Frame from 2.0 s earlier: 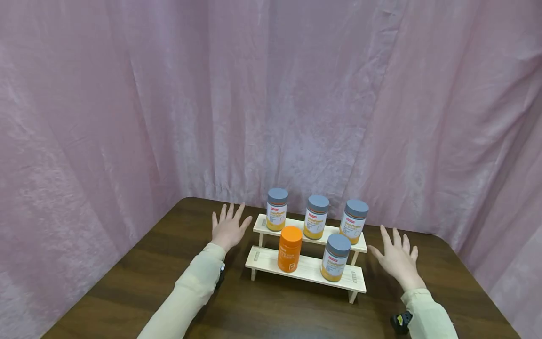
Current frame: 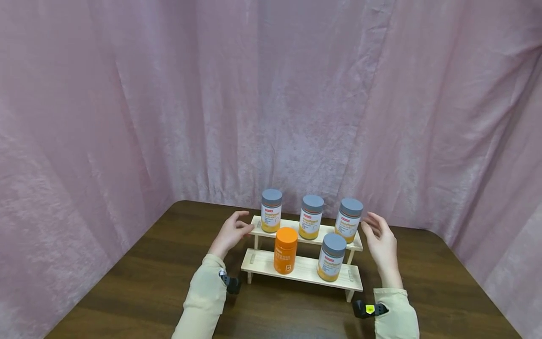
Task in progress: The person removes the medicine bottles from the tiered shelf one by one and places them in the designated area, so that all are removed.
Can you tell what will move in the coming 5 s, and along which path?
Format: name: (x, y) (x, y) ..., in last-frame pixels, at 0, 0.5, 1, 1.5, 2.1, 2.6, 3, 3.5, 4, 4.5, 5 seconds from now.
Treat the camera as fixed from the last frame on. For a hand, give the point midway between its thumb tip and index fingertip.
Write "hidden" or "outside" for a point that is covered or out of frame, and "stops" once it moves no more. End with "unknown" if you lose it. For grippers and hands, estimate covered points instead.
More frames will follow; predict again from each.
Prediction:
grey-capped white and yellow medicine bottle: (348, 219) (348, 219) (346, 219) (346, 219) (348, 218) (352, 217) (362, 217) (379, 219) (385, 224) (385, 229) (384, 234)
right hand: (361, 216) (352, 215) (344, 216) (342, 217) (344, 216) (349, 215) (359, 215) (376, 217) (383, 221) (382, 225) (382, 230)

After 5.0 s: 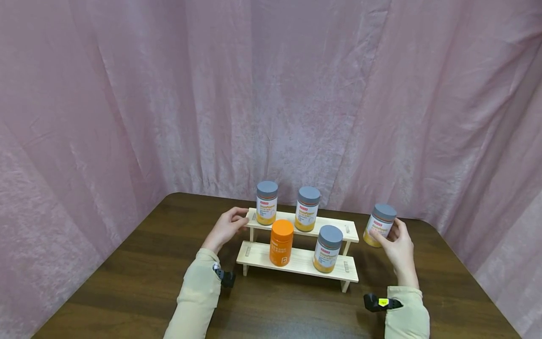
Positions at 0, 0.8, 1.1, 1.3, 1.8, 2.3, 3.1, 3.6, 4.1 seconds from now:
grey-capped white and yellow medicine bottle: (379, 226) (376, 240) stops
right hand: (378, 222) (375, 238) (374, 240) (373, 240) (372, 241) (377, 236) (382, 222) (359, 211) unknown

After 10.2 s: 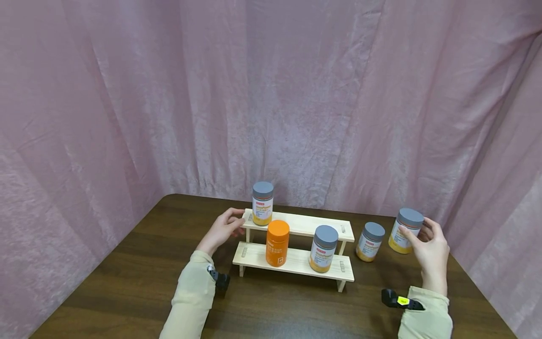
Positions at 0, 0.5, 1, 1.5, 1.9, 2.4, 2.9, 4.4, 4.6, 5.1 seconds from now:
grey-capped white and yellow medicine bottle: (406, 231) (405, 239) (400, 244) stops
right hand: (407, 222) (406, 230) (399, 236) (397, 239) (399, 240) (401, 239) (401, 237) (397, 221) (386, 217) (362, 208)

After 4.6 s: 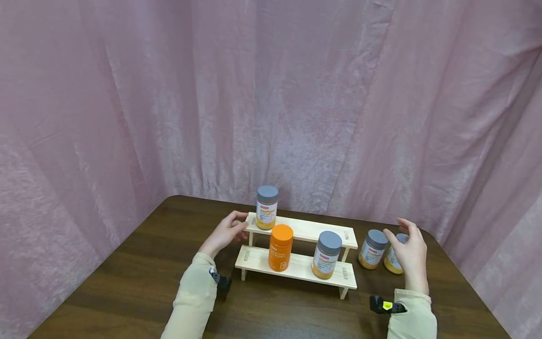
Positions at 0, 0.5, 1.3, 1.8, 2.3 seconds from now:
right hand: (390, 224) (366, 214) (349, 209) (347, 205) unknown

